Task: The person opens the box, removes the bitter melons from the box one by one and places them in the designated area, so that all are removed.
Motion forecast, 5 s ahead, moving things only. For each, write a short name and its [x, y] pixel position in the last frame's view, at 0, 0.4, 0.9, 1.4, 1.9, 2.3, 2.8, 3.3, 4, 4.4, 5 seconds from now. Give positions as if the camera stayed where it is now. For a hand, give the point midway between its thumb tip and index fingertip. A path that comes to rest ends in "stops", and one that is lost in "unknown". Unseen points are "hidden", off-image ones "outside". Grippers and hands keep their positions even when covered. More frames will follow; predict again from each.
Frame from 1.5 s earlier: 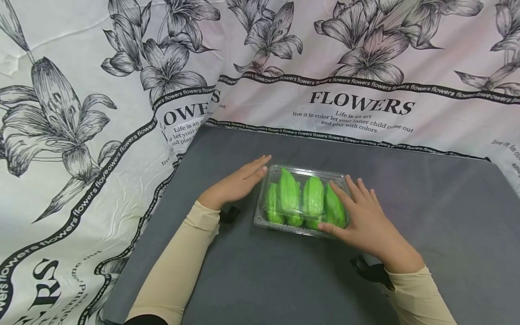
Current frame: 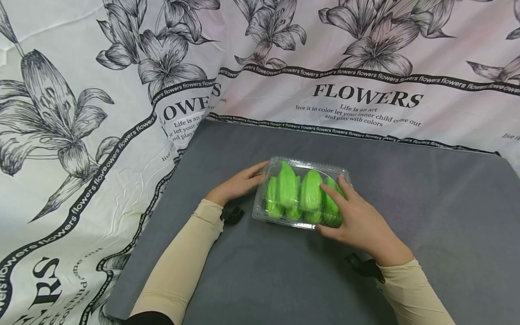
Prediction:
clear plastic clamshell box: [301, 194] [301, 194] [302, 195] [302, 194] [302, 194] [302, 194] [303, 194] [306, 193] [307, 190] stops
right hand: [323, 205] [327, 206] [331, 209] [335, 208] [338, 207] [335, 206] [341, 198] [352, 183] [365, 167] [365, 163] [364, 153]

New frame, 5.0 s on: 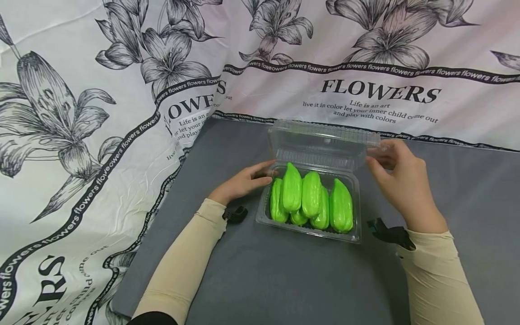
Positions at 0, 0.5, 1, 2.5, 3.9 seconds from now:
right hand: [374, 152] [371, 149] [367, 146] [359, 156] [356, 159]

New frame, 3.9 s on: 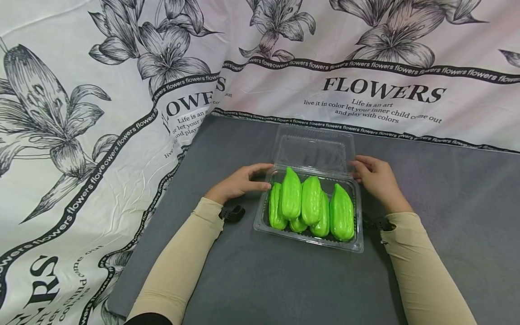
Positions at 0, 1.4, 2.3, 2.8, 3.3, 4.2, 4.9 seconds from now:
right hand: [357, 159] [364, 154] [339, 166] [327, 178] [316, 194] [315, 197] [315, 188]

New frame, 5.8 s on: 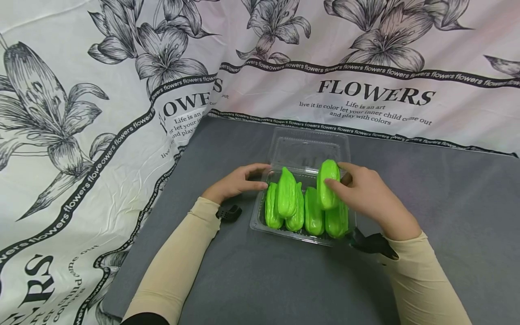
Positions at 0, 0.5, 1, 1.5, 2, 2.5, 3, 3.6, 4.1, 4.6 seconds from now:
green bitter melon: [329, 185] [344, 179] [359, 177] [367, 176] [370, 178] [369, 180] [368, 181] [364, 183] stops
right hand: [334, 171] [349, 166] [366, 163] [374, 164] [377, 165] [376, 167] [376, 169] [370, 172] unknown

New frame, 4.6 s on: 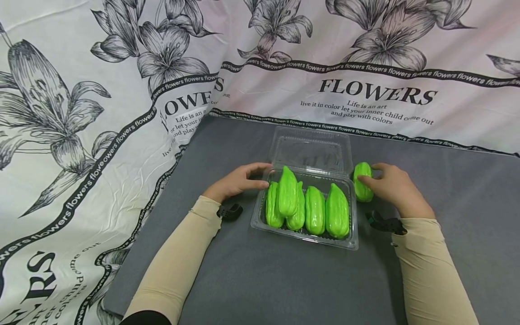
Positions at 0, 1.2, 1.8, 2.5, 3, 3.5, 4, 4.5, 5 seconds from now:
green bitter melon: [337, 211] [337, 211] [337, 211] [337, 211] [336, 211] [336, 210] [335, 208] [339, 200] [349, 187]
right hand: [370, 170] [359, 169] [341, 186] [338, 202] [337, 202] [336, 200] [335, 197] [338, 189] [350, 176]

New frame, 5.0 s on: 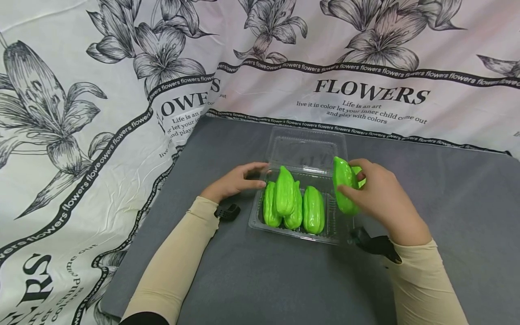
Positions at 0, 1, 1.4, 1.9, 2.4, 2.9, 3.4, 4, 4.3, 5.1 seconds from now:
green bitter melon: [345, 186] [376, 172] [382, 171] [386, 173] [384, 177] [381, 180] stops
right hand: [345, 175] [379, 159] [386, 158] [393, 161] [390, 164] [388, 168] stops

